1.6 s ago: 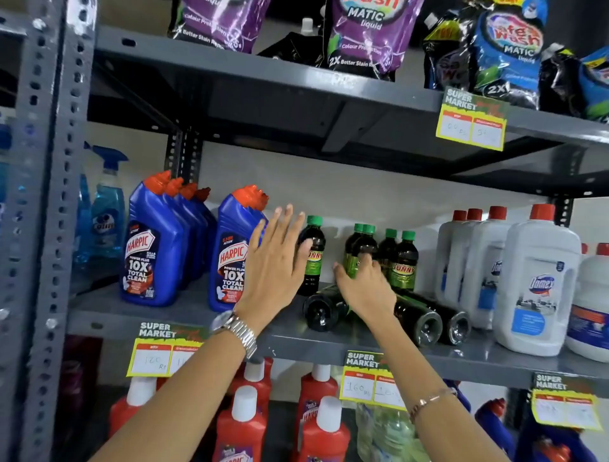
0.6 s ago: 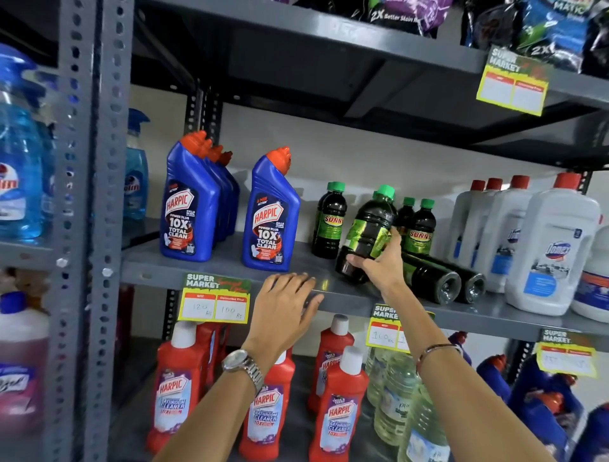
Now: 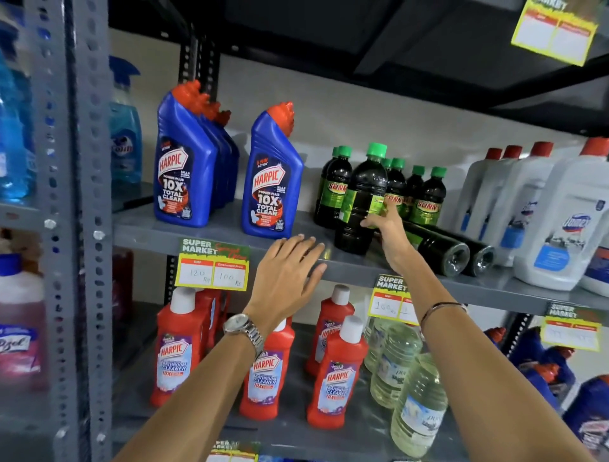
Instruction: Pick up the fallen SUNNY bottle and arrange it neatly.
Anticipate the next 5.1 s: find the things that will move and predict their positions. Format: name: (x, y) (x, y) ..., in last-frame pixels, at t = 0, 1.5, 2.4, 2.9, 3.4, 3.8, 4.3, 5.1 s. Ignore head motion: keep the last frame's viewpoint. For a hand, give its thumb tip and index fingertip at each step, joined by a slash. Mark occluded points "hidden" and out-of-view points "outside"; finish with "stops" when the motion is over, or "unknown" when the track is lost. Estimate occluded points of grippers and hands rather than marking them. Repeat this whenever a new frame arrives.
dark SUNNY bottle with green cap: (437, 251) (437, 251) (415, 246) (419, 246) (419, 213) (419, 213) (415, 212) (423, 214)
left hand: (320, 261)/(316, 245) (321, 261)/(314, 251) (386, 269)/(378, 253) (397, 273)/(384, 262) stops
right hand: (358, 225)/(374, 200) (348, 229)/(366, 207) (409, 233)/(435, 231) (407, 235)/(435, 224) (406, 221)/(443, 207) (436, 183)/(463, 163) (428, 183)/(441, 168) (435, 191)/(437, 176)

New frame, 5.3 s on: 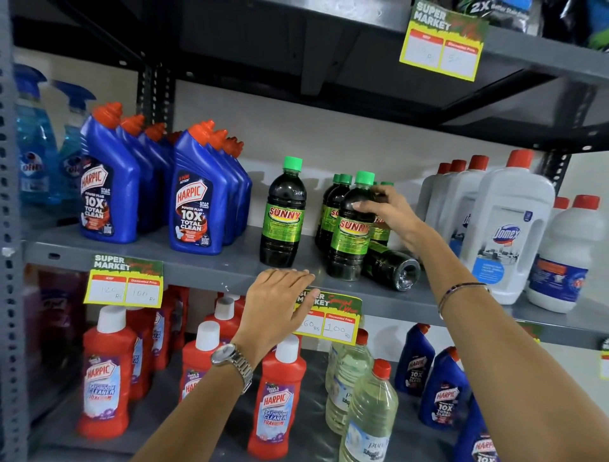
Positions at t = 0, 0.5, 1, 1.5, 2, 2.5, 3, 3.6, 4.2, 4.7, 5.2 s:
dark SUNNY bottle with green cap: (391, 267) (391, 267) (394, 267) (415, 243) (428, 242) (420, 241) (417, 240) (414, 239) (413, 239) (411, 236) (405, 233)
left hand: (314, 289)/(308, 279) (315, 288)/(309, 279) (366, 301)/(361, 288) (369, 301)/(361, 288) (372, 303)/(362, 289) (372, 303)/(362, 291) (371, 303)/(363, 288) (370, 301)/(362, 287) (375, 293)/(364, 278) (357, 282)/(340, 247) (362, 276)/(338, 241)
right hand: (354, 204)/(366, 189) (355, 205)/(363, 189) (375, 251)/(389, 254) (407, 246)/(411, 244) (391, 264)/(416, 244) (420, 214)/(434, 207) (421, 215)/(422, 203) (410, 217)/(422, 203) (407, 232)/(419, 209) (386, 282)/(394, 252) (384, 276)/(390, 252)

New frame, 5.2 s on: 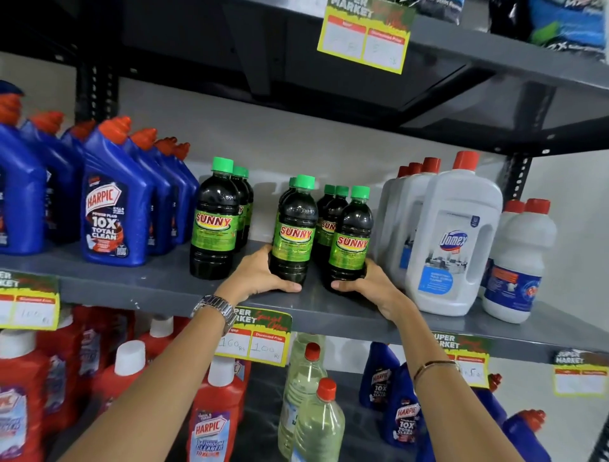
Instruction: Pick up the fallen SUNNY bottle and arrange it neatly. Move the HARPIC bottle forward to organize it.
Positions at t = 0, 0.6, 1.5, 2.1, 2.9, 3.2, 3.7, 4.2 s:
blue HARPIC bottle with orange cap: (14, 183) (14, 183) (14, 183) (14, 183) (14, 183) (14, 183) (1, 176) (13, 180)
blue HARPIC bottle with orange cap: (115, 196) (115, 196) (115, 196) (115, 196) (115, 196) (115, 196) (121, 200) (143, 201)
left hand: (302, 288)/(282, 249) (303, 289)/(271, 240) (219, 271)/(207, 235) (217, 270)/(206, 235) (217, 272)/(206, 236) (219, 272)/(204, 234) (38, 198)/outside (37, 238)/outside
right hand: (328, 288)/(340, 261) (332, 289)/(351, 260) (260, 268)/(293, 249) (258, 267)/(287, 256) (258, 268)/(290, 258) (250, 270)/(294, 257) (81, 251)/(130, 217) (92, 252)/(150, 230)

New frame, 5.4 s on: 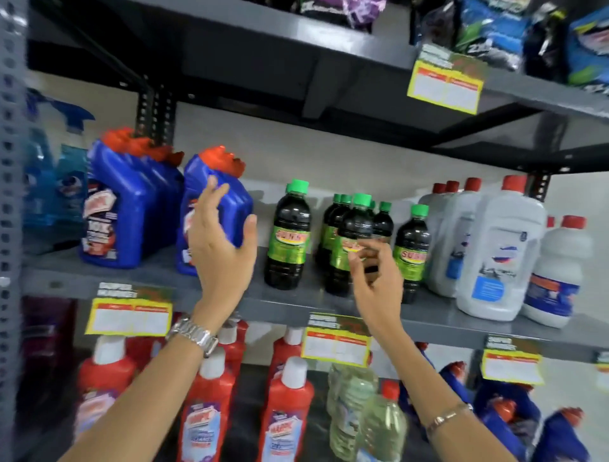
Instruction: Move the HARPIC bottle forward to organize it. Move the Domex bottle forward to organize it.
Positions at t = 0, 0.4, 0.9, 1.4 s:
left hand: (248, 213)/(222, 186) (491, 292)/(470, 258) (500, 302)/(471, 267) (499, 303)/(470, 267)
right hand: (352, 253)/(355, 243) (559, 296)/(591, 298) (545, 306)/(573, 299) (545, 305)/(573, 300)

